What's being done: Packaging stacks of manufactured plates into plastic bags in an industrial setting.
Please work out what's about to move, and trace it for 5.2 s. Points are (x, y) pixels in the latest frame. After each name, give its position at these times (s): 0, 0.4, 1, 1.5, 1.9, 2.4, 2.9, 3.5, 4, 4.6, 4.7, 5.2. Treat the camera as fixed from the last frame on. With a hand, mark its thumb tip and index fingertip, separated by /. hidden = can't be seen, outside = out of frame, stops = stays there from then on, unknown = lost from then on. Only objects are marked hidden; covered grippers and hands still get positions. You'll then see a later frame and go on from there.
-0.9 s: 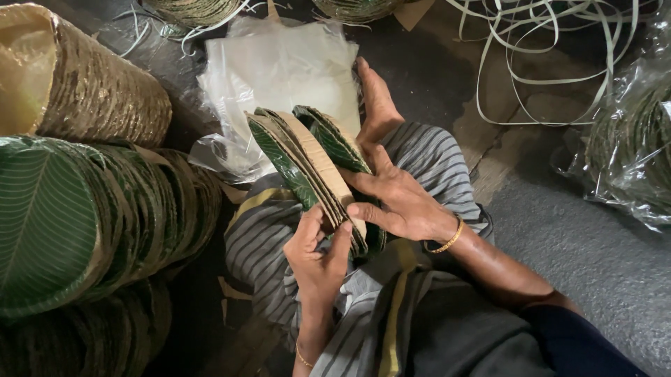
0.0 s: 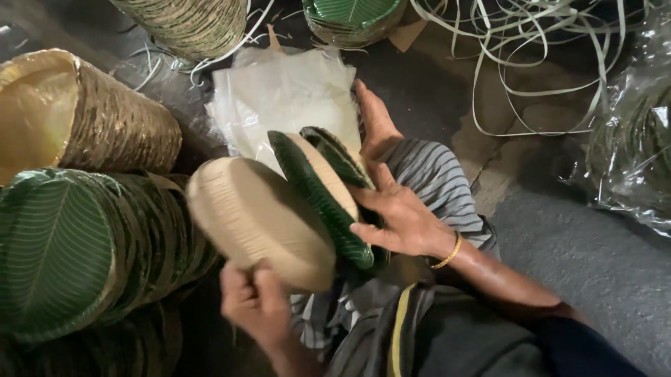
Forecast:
stack of green leaf-pattern plates: (325, 197) (374, 184) (487, 160) (461, 171) (473, 169) (434, 187) (434, 163) (425, 176) (464, 189) (454, 183) (442, 182) (450, 188)
left hand: (268, 263)/(262, 249) (353, 233)/(339, 220) (384, 196)/(392, 181) (397, 174)/(392, 165) (409, 152)/(403, 147) (408, 186)/(394, 190) (424, 158)/(416, 160) (413, 162)/(388, 146) (421, 155)/(408, 158) (404, 167)/(390, 177) (400, 156)/(388, 156) (396, 165)/(386, 161)
right hand: (356, 230)/(347, 187) (399, 206)/(393, 159) (542, 136)/(517, 121) (493, 172)/(518, 140) (414, 197)/(442, 145) (420, 217)/(414, 186) (428, 191)/(424, 174) (423, 204)/(416, 182) (419, 228)/(419, 173) (411, 207)/(420, 154) (402, 215)/(409, 157) (406, 208)/(412, 156)

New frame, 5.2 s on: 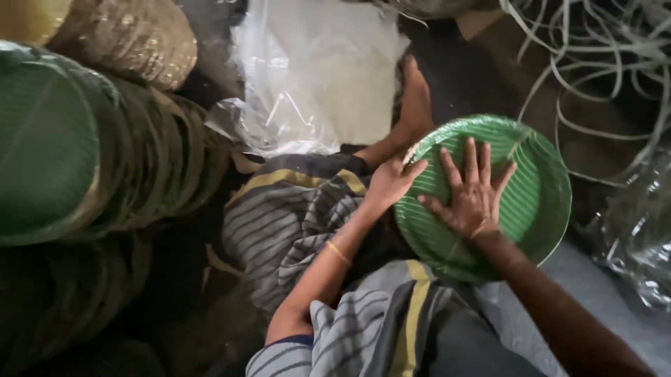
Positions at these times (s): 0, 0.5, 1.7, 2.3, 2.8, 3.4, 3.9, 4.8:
stack of green leaf-pattern plates: (482, 197) (480, 193) (492, 182) stops
clear plastic bag: (264, 128) (262, 133) (433, 176) (491, 212) (503, 223) (488, 198) (464, 195) (401, 205)
left hand: (419, 154)/(409, 147) (312, 134)/(310, 130) (360, 160)/(347, 155) (360, 212)/(359, 220) (410, 204)/(411, 158) (360, 138)/(374, 148) (349, 185)/(354, 184) (359, 176)/(361, 177)
right hand: (420, 203)/(441, 148) (417, 192)/(444, 142) (504, 176)/(493, 181) (625, 173)/(621, 174) (615, 173)/(612, 174) (628, 171)/(609, 165) (568, 189)/(572, 169) (436, 197)/(439, 166)

